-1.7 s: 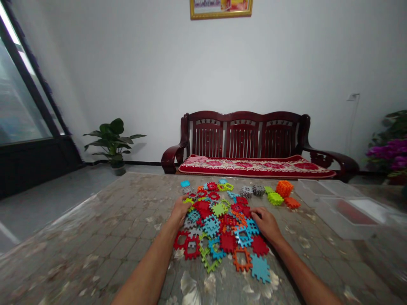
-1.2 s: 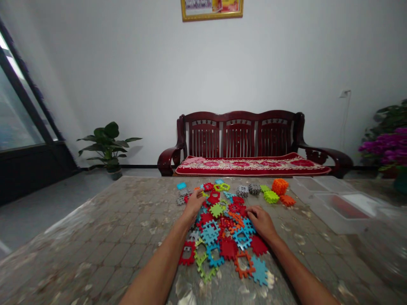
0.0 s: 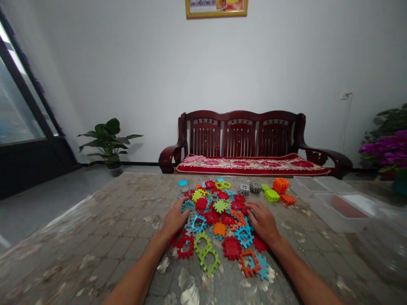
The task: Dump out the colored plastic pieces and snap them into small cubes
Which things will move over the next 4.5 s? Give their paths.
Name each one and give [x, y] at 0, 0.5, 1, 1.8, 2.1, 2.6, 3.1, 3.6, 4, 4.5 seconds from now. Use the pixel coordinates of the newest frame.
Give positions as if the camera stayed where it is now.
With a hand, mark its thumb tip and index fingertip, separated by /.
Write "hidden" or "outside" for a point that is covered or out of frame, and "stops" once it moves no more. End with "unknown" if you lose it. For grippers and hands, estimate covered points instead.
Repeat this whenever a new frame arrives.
orange solid square piece: [219, 229] [218, 226] [217, 220] [262, 207] [262, 207] [262, 209] [281, 184] [281, 178] stops
left hand: [188, 208]/[190, 199] [177, 210]/[181, 206] stops
right hand: [248, 210]/[243, 209] [217, 234]/[215, 227] [218, 220]/[218, 219] [268, 208]/[267, 202] [265, 212]/[265, 207] [268, 214]/[265, 211] [283, 188]/[285, 182] [284, 180]/[286, 175] [275, 181]/[273, 176] [233, 192]/[228, 188]

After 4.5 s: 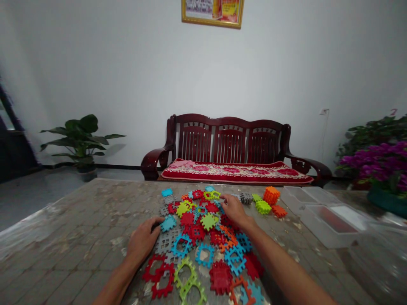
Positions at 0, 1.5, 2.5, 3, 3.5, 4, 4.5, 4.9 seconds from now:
lime green open frame piece: [216, 195] [250, 217] [254, 214] [264, 204] stops
right hand: [223, 204]/[218, 199] [258, 223]/[257, 212] [259, 222]/[260, 207] [269, 208]/[273, 199] [267, 207]/[269, 198] [216, 223]/[212, 211] [187, 207]/[191, 197] [188, 207]/[184, 197]

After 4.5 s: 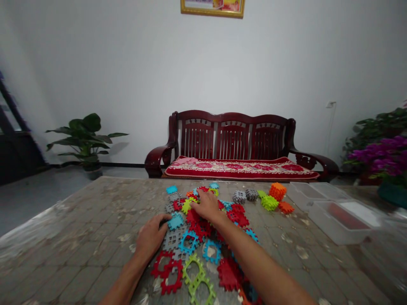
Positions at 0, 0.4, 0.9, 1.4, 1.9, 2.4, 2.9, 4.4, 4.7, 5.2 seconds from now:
lime green square piece: [188, 205] [188, 203] [257, 219] [257, 219] [257, 216] [258, 213] [268, 201] stops
light green solid square piece: [214, 218] [214, 218] [214, 218] [214, 218] [214, 218] [214, 218] [214, 218] [227, 207] [260, 184] [261, 184]
right hand: [192, 204]/[196, 194] [193, 203]/[189, 194] [261, 210]/[258, 207] [257, 227]/[255, 210] [258, 222]/[256, 207] [260, 218]/[259, 206] [271, 200]/[273, 195] [226, 216]/[224, 199] [257, 187]/[256, 179] [261, 189]/[261, 183]

